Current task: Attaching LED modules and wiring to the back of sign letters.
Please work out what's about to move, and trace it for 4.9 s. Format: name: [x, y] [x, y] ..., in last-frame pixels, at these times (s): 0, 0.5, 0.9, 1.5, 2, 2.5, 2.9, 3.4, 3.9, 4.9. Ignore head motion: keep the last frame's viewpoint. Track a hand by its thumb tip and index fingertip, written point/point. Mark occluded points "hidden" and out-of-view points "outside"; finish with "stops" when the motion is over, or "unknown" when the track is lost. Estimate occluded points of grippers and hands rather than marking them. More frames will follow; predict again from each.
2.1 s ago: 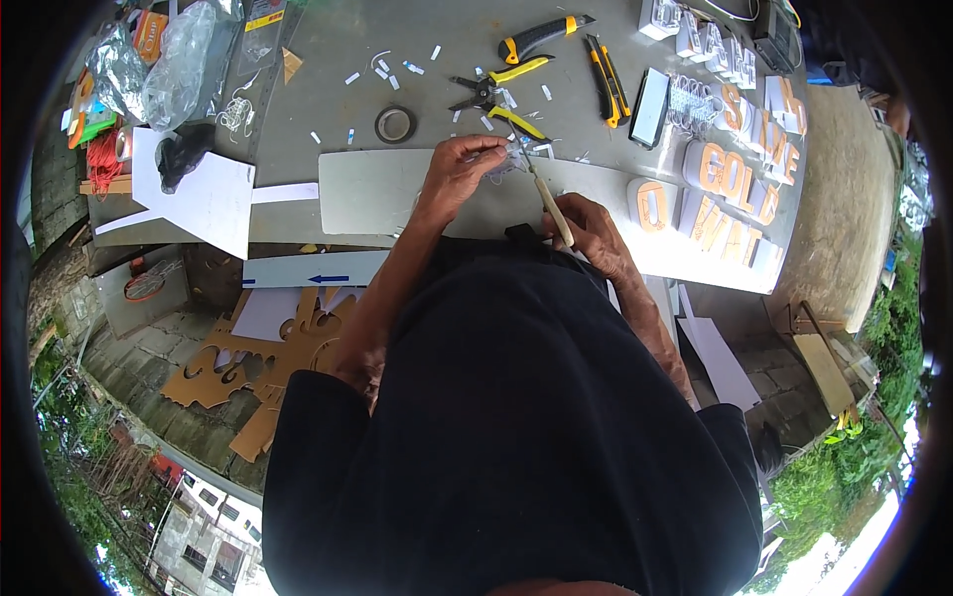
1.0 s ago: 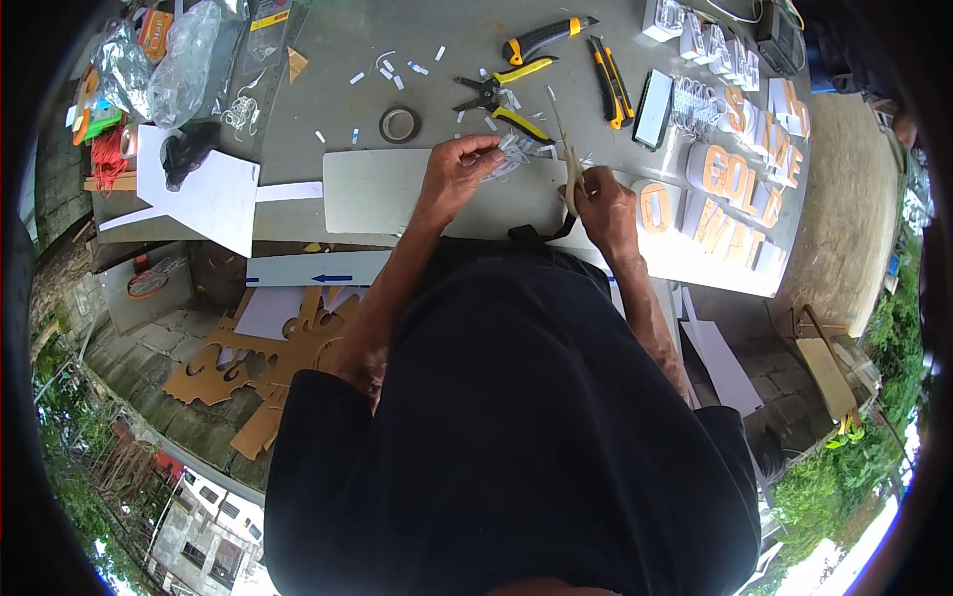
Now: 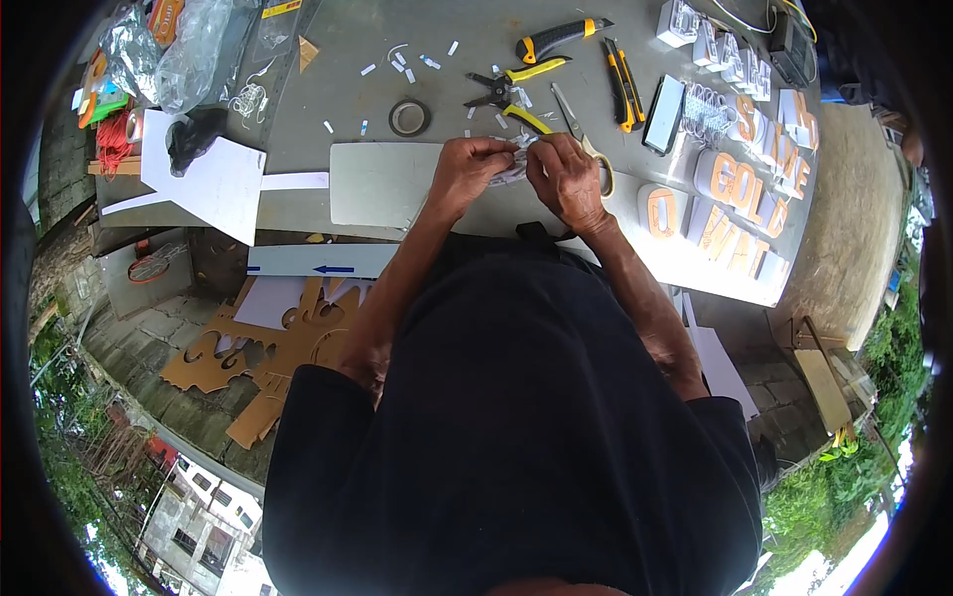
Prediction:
white letter O backing with LED modules and wires: [508, 168] [508, 168] [511, 162] [532, 163] [502, 185] [510, 182] [516, 182] [511, 184] [502, 178] [500, 196]
left hand: [511, 158]/[516, 150] [501, 155]/[504, 139] [509, 146]/[504, 112] [523, 181]/[524, 160] [478, 185]/[493, 171] [517, 185]/[515, 174] [519, 194]/[523, 183] [503, 190]/[509, 173] [491, 171]/[498, 146] [491, 184]/[488, 164]
right hand: [535, 158]/[538, 155] [532, 154]/[526, 139] [519, 149]/[517, 134] [537, 135]/[541, 136] [519, 159]/[521, 161] [525, 156]/[524, 159] [519, 162]/[523, 163] [518, 166]/[520, 153] [515, 163]/[520, 155] [511, 180]/[512, 170]

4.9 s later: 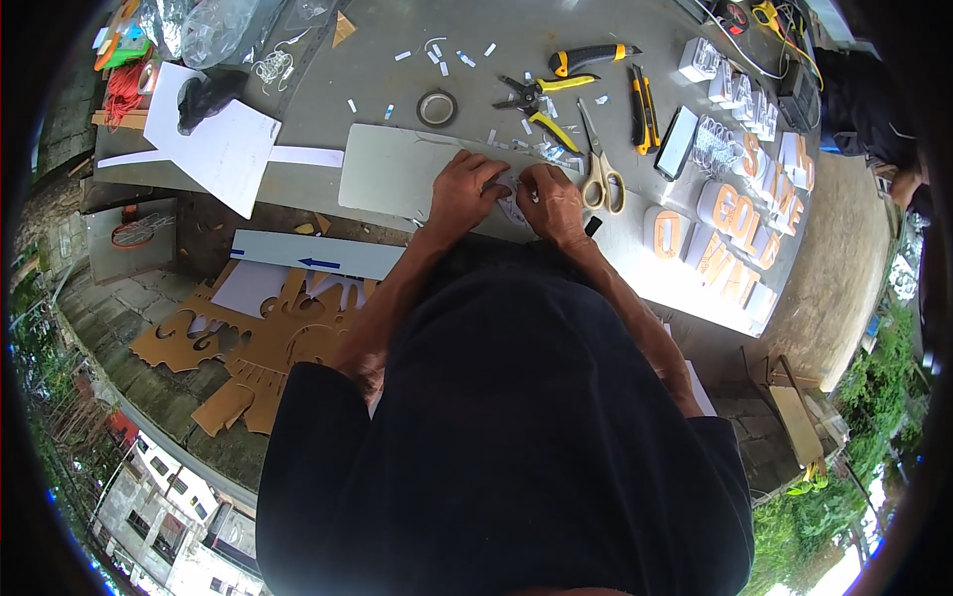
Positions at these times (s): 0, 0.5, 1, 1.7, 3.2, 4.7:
right hand: [524, 187]/[526, 177] [521, 189]/[525, 180] [522, 187]/[526, 180] [527, 208]/[532, 185] [530, 213]/[531, 182] [527, 196]/[532, 189]

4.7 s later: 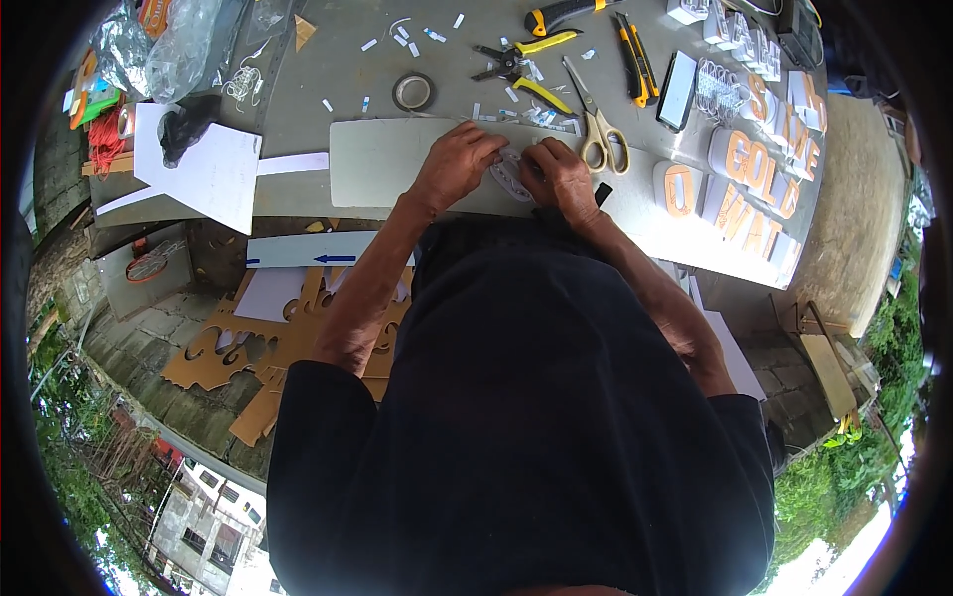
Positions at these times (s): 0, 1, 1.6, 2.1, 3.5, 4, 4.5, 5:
right hand: [525, 166]/[529, 158] [524, 165]/[528, 159] [527, 173]/[528, 154] [533, 179]/[531, 158] [536, 181]/[527, 157] stops

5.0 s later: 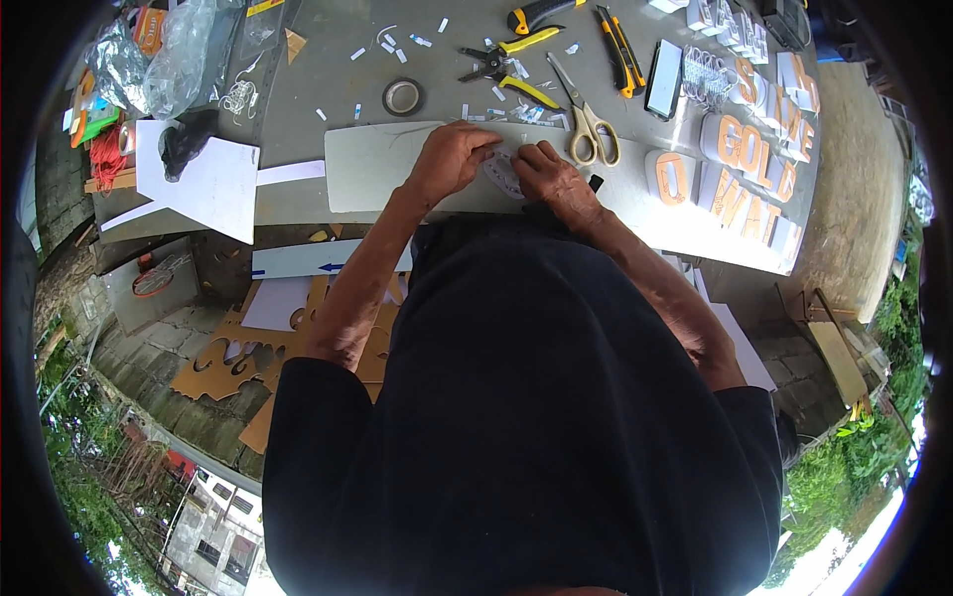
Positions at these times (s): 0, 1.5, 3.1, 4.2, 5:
white letter O backing with LED modules and wires: [503, 171] [506, 177] [531, 143] [525, 105] [530, 109]
left hand: [492, 150]/[496, 142] [496, 150]/[499, 142] [527, 116]/[528, 112] [517, 114]/[522, 95] [528, 121]/[530, 99]
right hand: [527, 183]/[518, 166] [533, 184]/[503, 161] [551, 113]/[542, 109] [553, 157]/[550, 138] [564, 159]/[560, 136]

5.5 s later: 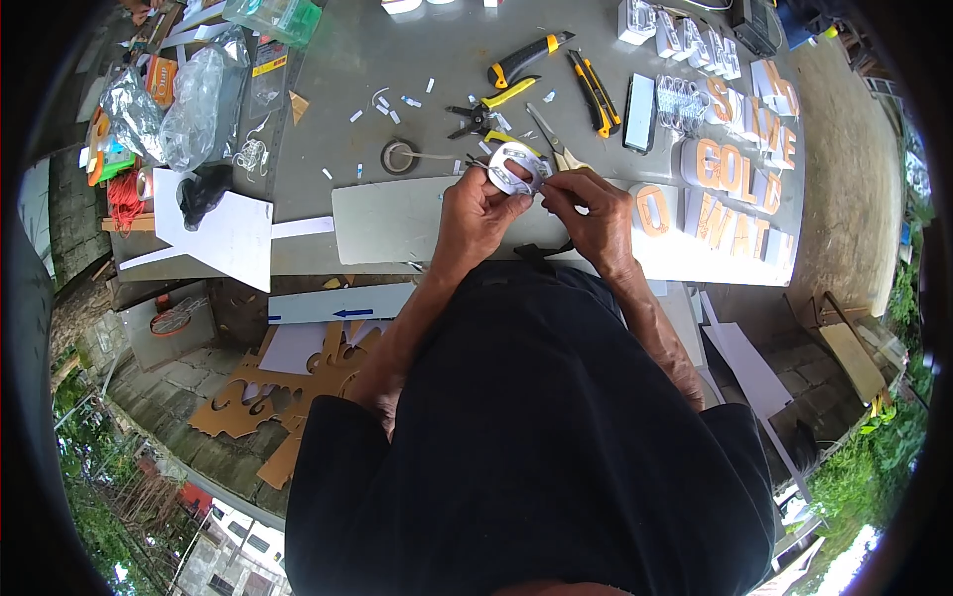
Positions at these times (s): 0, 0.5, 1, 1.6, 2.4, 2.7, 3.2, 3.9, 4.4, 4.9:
white letter O backing with LED modules and wires: [517, 168] [534, 172] [513, 168] [521, 179] [519, 159] [518, 158] [516, 158] [504, 146] [511, 155] [518, 162]
left hand: [527, 197]/[516, 175] [537, 195]/[526, 170] [529, 198]/[519, 171] [531, 209]/[522, 182] [534, 182]/[522, 162] [534, 183]/[517, 160] [532, 182]/[516, 160] [522, 167]/[505, 147] [518, 170]/[505, 147] [525, 175]/[511, 155]
right hand: [546, 195]/[547, 180] [552, 184]/[565, 163] [564, 205]/[540, 181] [568, 216]/[542, 199] [551, 183]/[554, 172] [550, 183]/[552, 169] [548, 188]/[543, 174] [544, 166]/[539, 163] [531, 178]/[540, 161] [537, 167]/[543, 166]

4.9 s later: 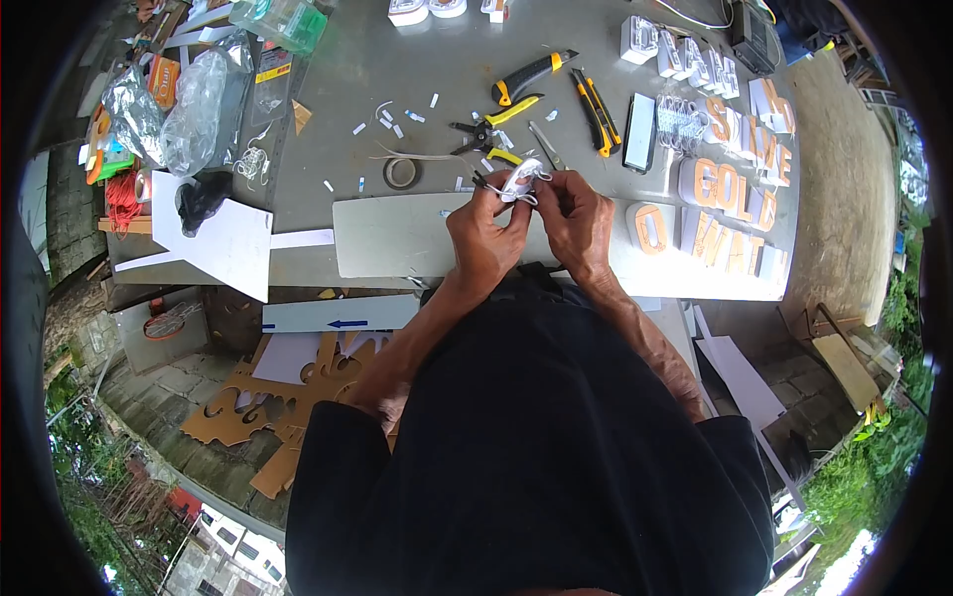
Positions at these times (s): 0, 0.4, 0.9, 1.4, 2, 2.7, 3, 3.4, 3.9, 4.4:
left hand: [526, 193]/[514, 174] [529, 203]/[523, 177] [537, 203]/[530, 182] [538, 208]/[526, 189] [534, 208]/[522, 193] [529, 202]/[519, 193] [533, 204]/[527, 194] [527, 203]/[515, 200] [529, 213]/[520, 203] [531, 210]/[524, 199]
right hand: [538, 185]/[544, 185] [548, 191]/[555, 179] [551, 193]/[550, 179] [566, 208]/[541, 192] [562, 218]/[542, 196] [543, 205]/[543, 193] [543, 193]/[545, 204] [556, 201]/[554, 189] [558, 217]/[542, 199] [544, 208]/[544, 200]

